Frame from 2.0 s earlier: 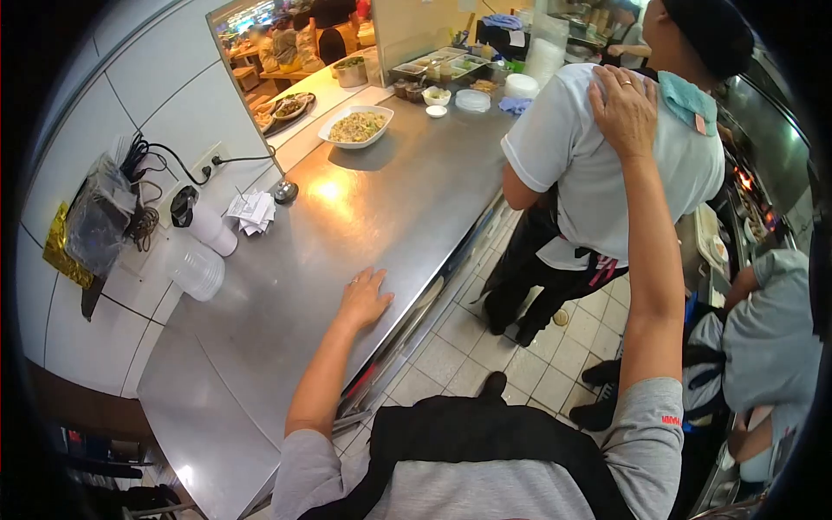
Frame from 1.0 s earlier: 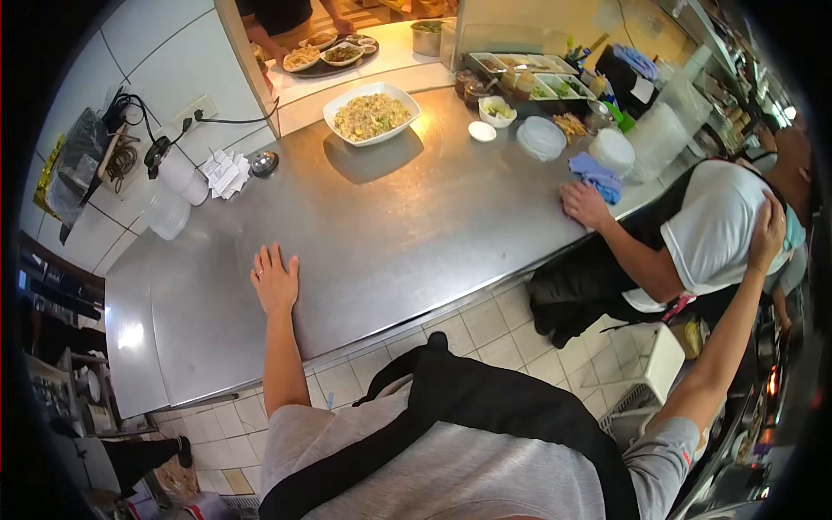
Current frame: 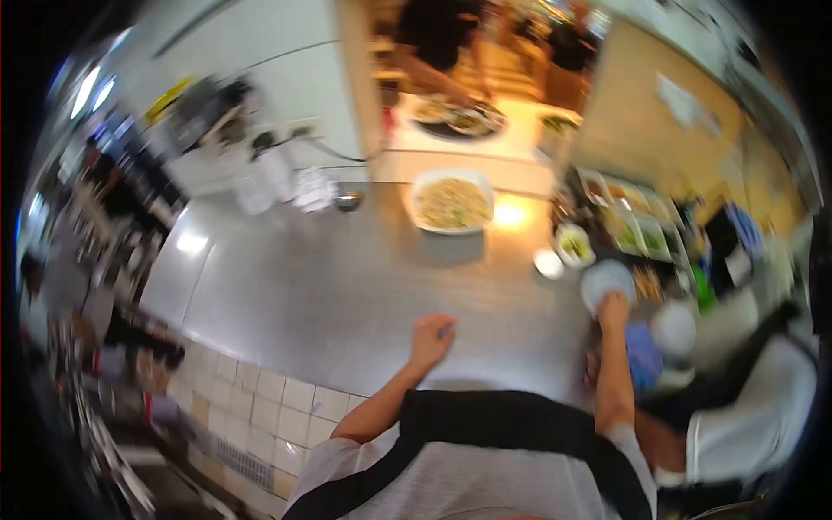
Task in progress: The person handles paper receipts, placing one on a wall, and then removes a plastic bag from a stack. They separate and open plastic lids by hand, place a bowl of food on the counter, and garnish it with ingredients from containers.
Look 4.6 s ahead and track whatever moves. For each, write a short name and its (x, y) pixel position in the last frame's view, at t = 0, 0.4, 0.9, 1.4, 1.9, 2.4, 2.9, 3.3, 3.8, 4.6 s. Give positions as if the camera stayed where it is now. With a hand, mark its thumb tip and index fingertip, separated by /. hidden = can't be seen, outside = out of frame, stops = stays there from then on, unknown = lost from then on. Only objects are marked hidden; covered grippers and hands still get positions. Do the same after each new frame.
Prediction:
clear plastic lid: (607, 287) (534, 296) (473, 370) (474, 375) (479, 375) (451, 369) stops
pack of paper plates: hidden hidden hidden hidden hidden (579, 337) (581, 341) (490, 180) (424, 131) (424, 131)
white bowl of fried rice: (452, 203) (452, 203) (452, 203) (452, 203) (452, 203) (452, 203) (452, 203) (452, 203) (455, 211) (492, 158)
left hand: (454, 332)/(452, 323) (452, 338)/(465, 344) (470, 364)/(467, 352) (476, 362)/(475, 355) (482, 360)/(485, 346) (461, 342)/(459, 329) (549, 336)/(551, 326) (446, 193)/(447, 185) (412, 186)/(407, 186) (476, 161)/(477, 163)
right hand: (604, 301)/(607, 297) (568, 342)/(567, 330) (505, 354)/(500, 342) (501, 358)/(499, 353) (503, 371)/(499, 372) (507, 385)/(509, 381) (538, 398)/(536, 394) (525, 385)/(523, 380) (522, 352)/(529, 332) (527, 353)/(530, 334)

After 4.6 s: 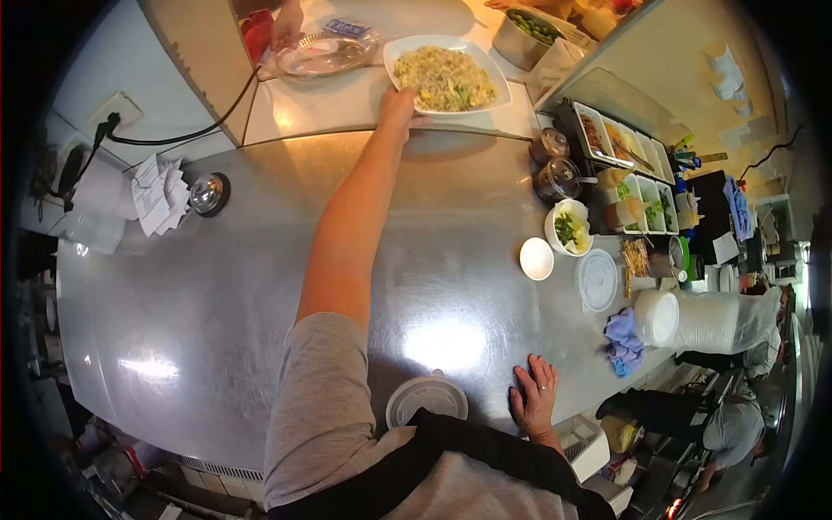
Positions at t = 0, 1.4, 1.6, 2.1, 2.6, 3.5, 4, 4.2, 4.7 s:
clear plastic lid: (426, 403) (560, 384) (584, 388) (616, 364) (602, 380) (616, 376) (624, 369) (620, 368) (619, 377)
white bowl of fried rice: (446, 77) (595, 186) stops
left hand: (418, 85)/(417, 85) (573, 382)/(572, 369) (603, 385)/(608, 373) (636, 394)/(632, 390) (620, 398)/(617, 394) (627, 400)/(623, 394) (627, 399)/(626, 397) (625, 398)/(625, 395) (624, 395)/(618, 397)
right hand: (514, 389)/(519, 370) (602, 385)/(598, 378) (619, 393)/(615, 387) (634, 399)/(637, 395) (625, 397)/(620, 394) (628, 394)/(629, 386) (637, 384)/(636, 376) (635, 376)/(632, 371) (630, 393)/(630, 390)

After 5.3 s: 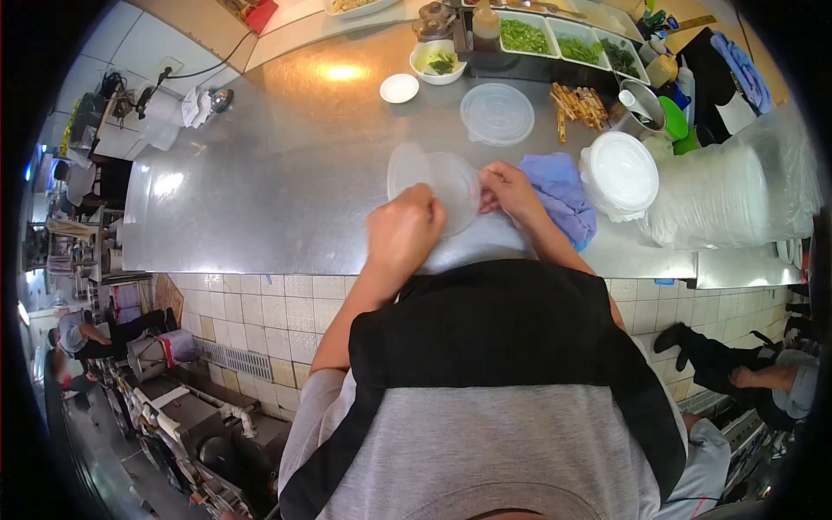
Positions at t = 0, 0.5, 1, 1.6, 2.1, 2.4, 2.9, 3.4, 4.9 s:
clear plastic lid: (411, 177) (403, 196) (469, 108) (487, 105) stops
clear plastic lid: (450, 192) (441, 203) (489, 121) (502, 118) stops
clear plastic lid: (497, 114) (499, 117) (524, 94) (481, 172) (469, 172) (480, 184) (479, 186) (479, 186) (465, 238)
left hand: (434, 202)/(424, 204) (428, 245)/(418, 209) (483, 150)/(475, 120) (427, 177)/(421, 165) (458, 189)/(464, 188) (462, 192)/(469, 191) (466, 196)/(475, 195) (467, 198)/(476, 196) (456, 232)/(463, 214)
right hand: (482, 173)/(480, 181) (512, 148)/(512, 142) (525, 142)/(529, 136) (500, 192)/(503, 172) (471, 213)/(477, 199) (476, 205)/(479, 199) (478, 199)/(480, 197) (479, 198)/(480, 199) (482, 212)/(482, 216)

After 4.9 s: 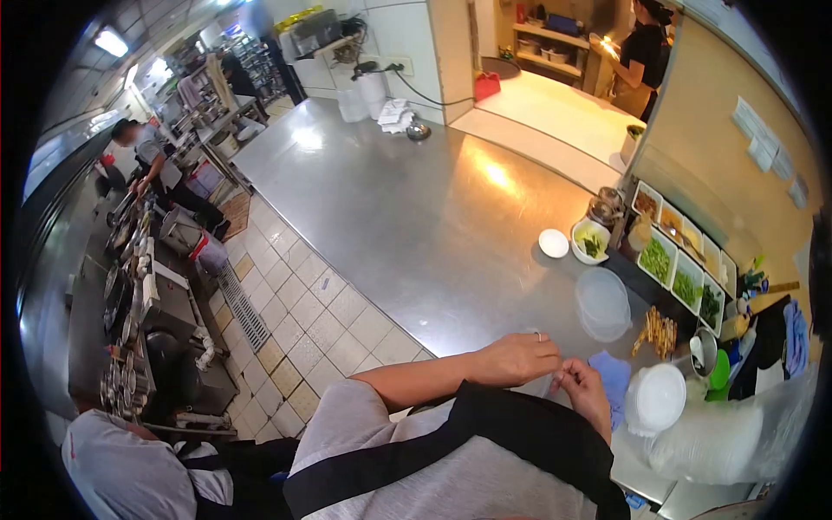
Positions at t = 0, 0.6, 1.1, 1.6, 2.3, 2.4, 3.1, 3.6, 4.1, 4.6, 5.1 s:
clear plastic lid: (536, 382) (542, 372) (597, 302) (605, 304) stops
stack of plastic lids: (655, 398) (655, 398) (655, 398) (655, 397) (649, 386) (649, 387) (646, 381) (529, 346) (555, 385) (564, 398) (570, 398)
blue cloth: (610, 383) (610, 383) (610, 383) (610, 383) (610, 383) (610, 383) (610, 383) (614, 387) (641, 413) stops
left hand: (540, 375)/(554, 367) (548, 349)/(550, 345) (582, 273)/(584, 276) (613, 343)/(621, 331) (633, 388)/(634, 369) (631, 391)/(635, 372) (629, 384)/(638, 339) (525, 330)/(529, 313) (555, 367)/(566, 345) (563, 386)/(576, 361) (546, 410)/(559, 373)
right hand: (560, 373)/(558, 375) (582, 368)/(582, 367) (639, 400)/(644, 389) (670, 414)/(682, 415) (665, 403)/(673, 399) (665, 404)/(677, 398) (655, 416)/(685, 407) (576, 404)/(591, 385) (598, 378)/(598, 375) (601, 396)/(607, 392) (606, 401)/(614, 398)

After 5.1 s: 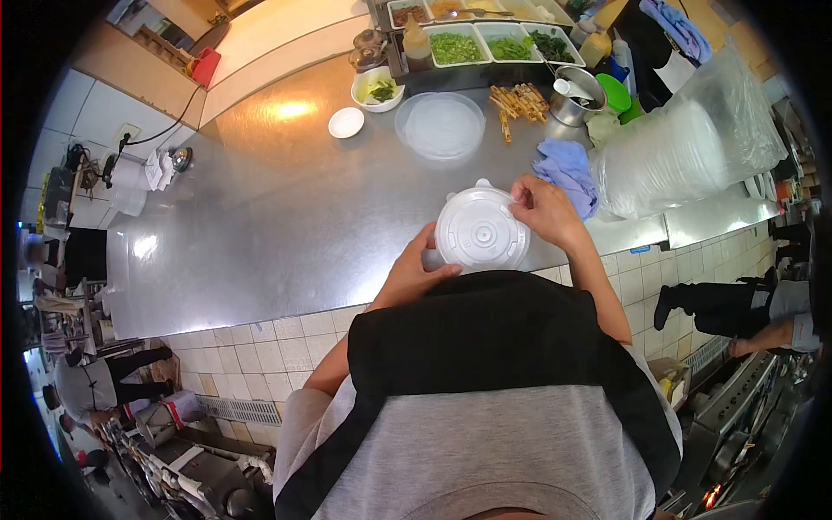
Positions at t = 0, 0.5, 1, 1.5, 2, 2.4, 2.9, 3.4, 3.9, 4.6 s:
stack of plastic lids: (482, 231) (520, 167) (513, 182) stops
clear plastic lid: hidden hidden (525, 163) (522, 177) (435, 199) (393, 227) (380, 228) (378, 223) (357, 204) (414, 122)
left hand: (463, 269)/(447, 224) (497, 186)/(476, 156) (473, 183)/(439, 138) (471, 145)/(489, 134) (395, 202)/(384, 178) (392, 239)/(382, 209) (388, 244)/(386, 207) (384, 236)/(381, 203) (370, 228)/(357, 203) (307, 192)/(289, 166)
right hand: (515, 209)/(521, 199) (558, 152)/(564, 149) (555, 164)/(567, 161) (564, 178)/(568, 168) (457, 208)/(469, 201) (393, 234)/(389, 217) (388, 226)/(386, 215) (389, 218)/(387, 213) (376, 225)/(383, 223) (462, 113)/(465, 118)

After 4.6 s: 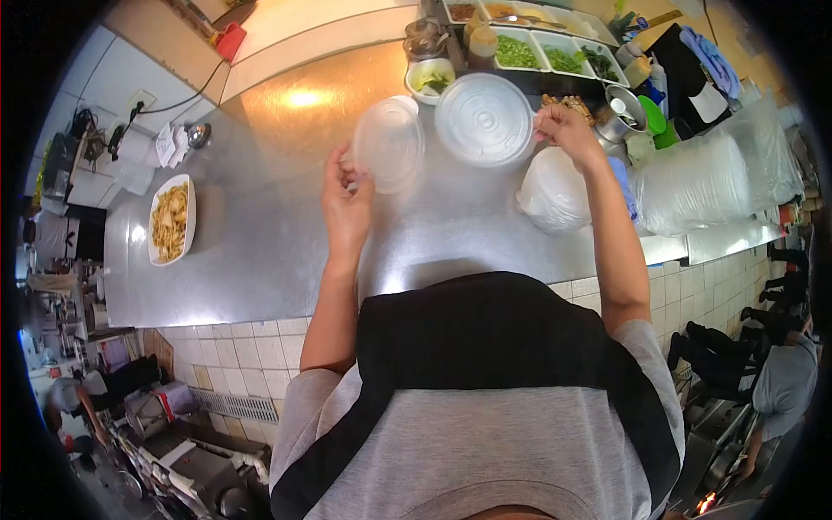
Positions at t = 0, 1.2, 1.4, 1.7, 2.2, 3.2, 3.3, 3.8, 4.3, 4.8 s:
clear plastic lid: (389, 144) (505, 119) stops
clear plastic lid: hidden hidden hidden (573, 191) (463, 182) (434, 213) (434, 213) (437, 212) (434, 201) (443, 185)
left hand: (370, 177)/(351, 145) (552, 231)/(565, 202) (548, 233)/(565, 204) (551, 234)/(568, 206) (474, 210)/(461, 177) (434, 223)/(433, 201) (435, 223)/(434, 201) (442, 224)/(439, 203) (447, 222)/(439, 203) (431, 219)/(428, 206)
right hand: (534, 118)/(535, 123) (602, 176)/(604, 169) (602, 179)/(607, 173) (603, 181)/(605, 177) (477, 222)/(495, 215) (444, 211)/(440, 199) (444, 211)/(440, 200) (449, 210)/(444, 200) (448, 210)/(450, 203) (447, 222)/(451, 217)

